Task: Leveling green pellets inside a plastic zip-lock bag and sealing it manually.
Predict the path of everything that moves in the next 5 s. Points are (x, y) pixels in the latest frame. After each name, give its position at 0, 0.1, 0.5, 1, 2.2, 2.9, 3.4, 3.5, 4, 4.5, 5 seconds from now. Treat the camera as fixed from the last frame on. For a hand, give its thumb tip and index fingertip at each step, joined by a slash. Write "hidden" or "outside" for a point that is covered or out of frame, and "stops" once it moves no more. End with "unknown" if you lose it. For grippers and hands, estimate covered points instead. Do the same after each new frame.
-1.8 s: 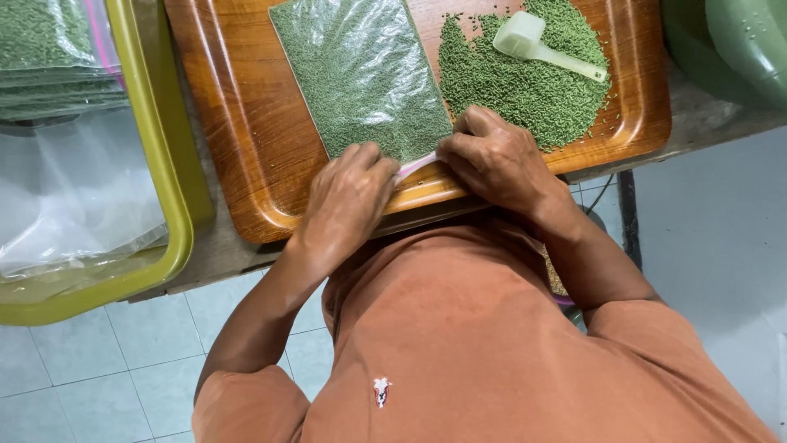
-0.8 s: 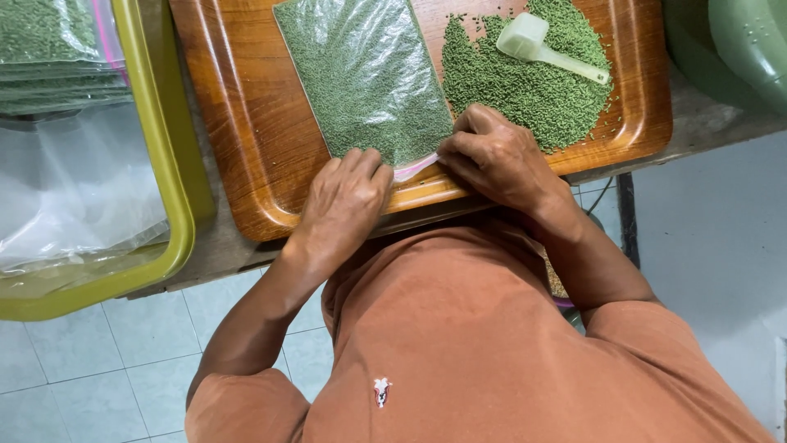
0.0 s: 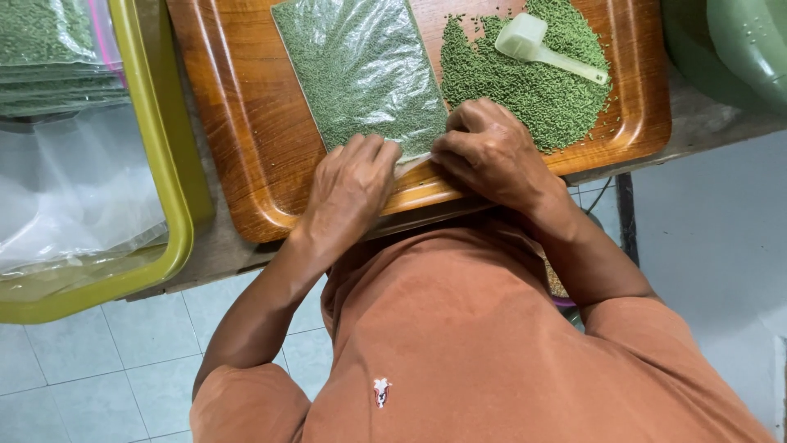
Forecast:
left hand: (390, 166)/(386, 169) (387, 163)/(388, 165) (408, 172)/(400, 164) (398, 160)/(392, 159) (397, 157)/(396, 154) (412, 147)/(410, 151) (418, 153)/(408, 155) (417, 154)/(409, 156) (407, 152)/(401, 157) (409, 157)/(404, 159) (398, 167)/(388, 168)
right hand: (442, 154)/(443, 150) (439, 152)/(442, 150) (436, 148)/(438, 144) (434, 147)/(437, 143) (427, 147)/(433, 142) (433, 142)/(436, 139) (438, 144)/(442, 141) (437, 144)/(442, 141) (432, 142)/(436, 138) (430, 148)/(436, 146) (432, 150)/(439, 149)

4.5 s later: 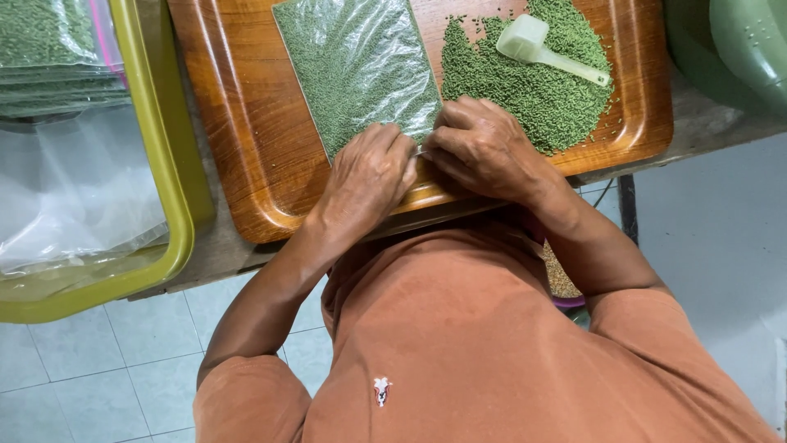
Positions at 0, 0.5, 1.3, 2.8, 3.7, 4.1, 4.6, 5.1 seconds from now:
left hand: (410, 159)/(405, 160) (399, 169)/(389, 169) (376, 178)/(365, 180) (336, 191)/(330, 193) (343, 195)/(341, 193) (342, 193)/(341, 195) (344, 191)/(341, 194) (331, 192)/(331, 192)
right hand: (431, 149)/(436, 148) (433, 152)/(440, 151) (436, 152)/(441, 151) (441, 154)/(448, 153) (359, 187)/(365, 189) (379, 177)/(385, 179) (431, 162)/(442, 162) (491, 138)/(504, 141)

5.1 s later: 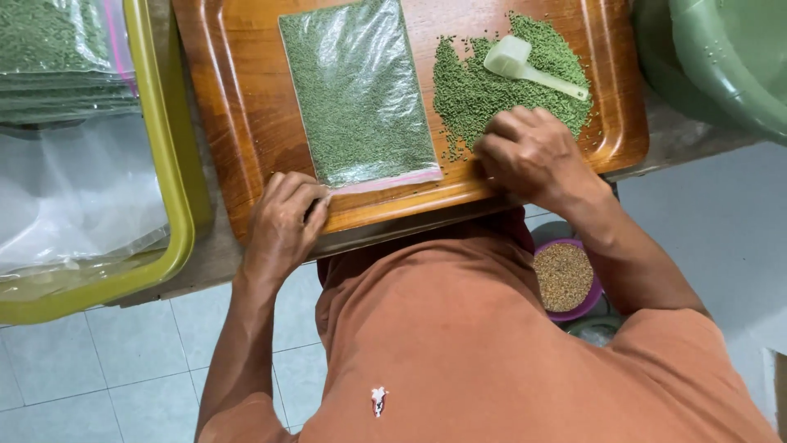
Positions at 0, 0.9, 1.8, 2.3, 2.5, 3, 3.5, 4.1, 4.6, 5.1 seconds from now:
left hand: (325, 198)/(326, 198) (347, 198)/(347, 193) (351, 191)/(348, 189) (372, 187)/(370, 185) (401, 175)/(399, 176) (422, 171)/(420, 172) (428, 171)/(429, 170) (429, 169)/(429, 170) (423, 179)/(425, 178) (379, 191)/(378, 194)
right hand: (478, 147)/(491, 150) (365, 189)/(369, 188) (451, 168)/(461, 164) (447, 167)/(446, 162) (440, 166)/(442, 163) (444, 162)/(448, 162) (445, 163)/(450, 159) (445, 165)/(449, 160) (444, 176)/(447, 172) (443, 178)/(447, 177)

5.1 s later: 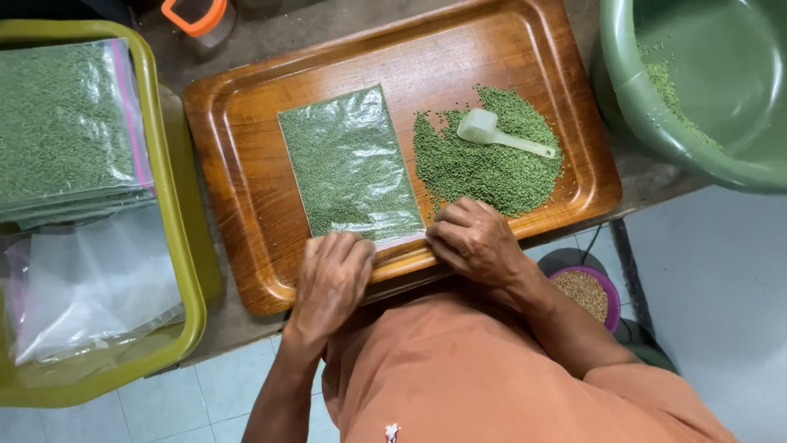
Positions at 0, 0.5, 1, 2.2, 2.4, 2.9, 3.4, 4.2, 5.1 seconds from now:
left hand: (371, 255)/(371, 257) (340, 261)/(339, 259) (344, 260)/(340, 257) (340, 265)/(339, 265) (341, 262)/(339, 264) (344, 264)/(340, 265) (350, 263)/(346, 264) (351, 264)/(347, 264) (358, 193)/(356, 162)
right hand: (429, 238)/(432, 237) (430, 236)/(433, 233) (430, 237)/(435, 225) (386, 244)/(392, 246) (408, 235)/(416, 238) (454, 225)/(461, 219) (426, 232)/(435, 231) (408, 242)/(416, 238) (429, 224)/(421, 219)

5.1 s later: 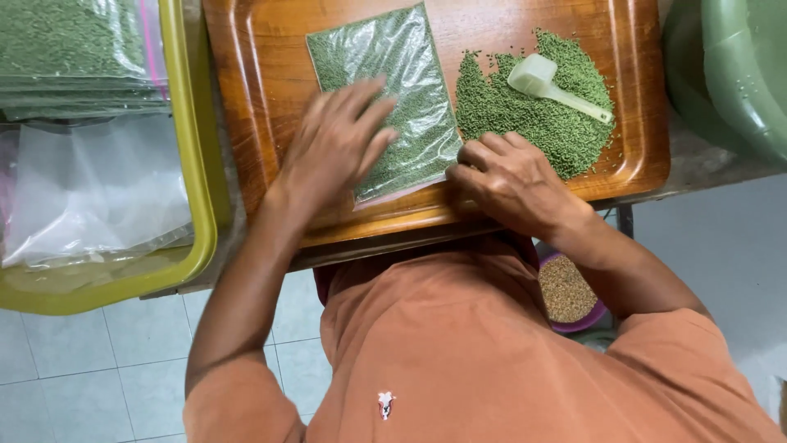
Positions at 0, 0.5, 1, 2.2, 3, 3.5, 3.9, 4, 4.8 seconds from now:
zip-lock bag of green pellets: (384, 106) (366, 91) (344, 64) (354, 61) (358, 62) (360, 64) (357, 56) (360, 54) (363, 62)
left hand: (393, 133)/(394, 97) (355, 114)/(343, 68) (318, 96)/(296, 46) (326, 46)/(298, 7) (327, 51)/(301, 9) (421, 96)/(381, 36) (413, 81)/(405, 29) (416, 89)/(429, 48) (338, 96)/(294, 52)
right hand: (463, 177)/(457, 170) (467, 56)/(474, 75) (329, 55)/(327, 21) (324, 45)/outside (351, 84)/(344, 23) (428, 163)/(422, 114) (448, 168)/(448, 122) (449, 167)/(448, 123) (383, 145)/(371, 85)

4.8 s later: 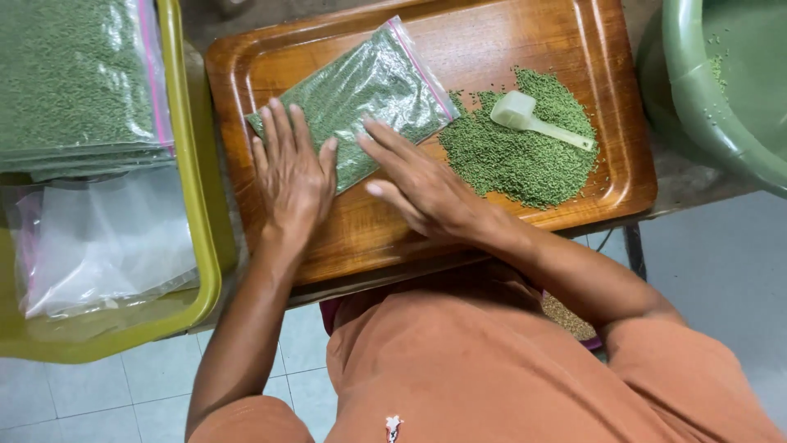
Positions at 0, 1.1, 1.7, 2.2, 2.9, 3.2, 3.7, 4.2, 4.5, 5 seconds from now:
left hand: (330, 140)/(288, 103) (328, 153)/(287, 113) (328, 156)/(288, 114) (332, 144)/(297, 104) (318, 115)/(287, 76) (313, 114)/(280, 78) (259, 106)/(233, 69) (354, 127)/(323, 81) (427, 132)/(424, 85) (399, 92)/(396, 52)
right hand: (370, 187)/(357, 135) (324, 131)/(320, 64) (340, 145)/(333, 75) (330, 121)/(325, 53) (317, 99)/(324, 41) (307, 118)/(286, 76) (298, 149)/(277, 103) (383, 31)/(382, 14) (422, 41)/(418, 56) (416, 52)/(417, 66)

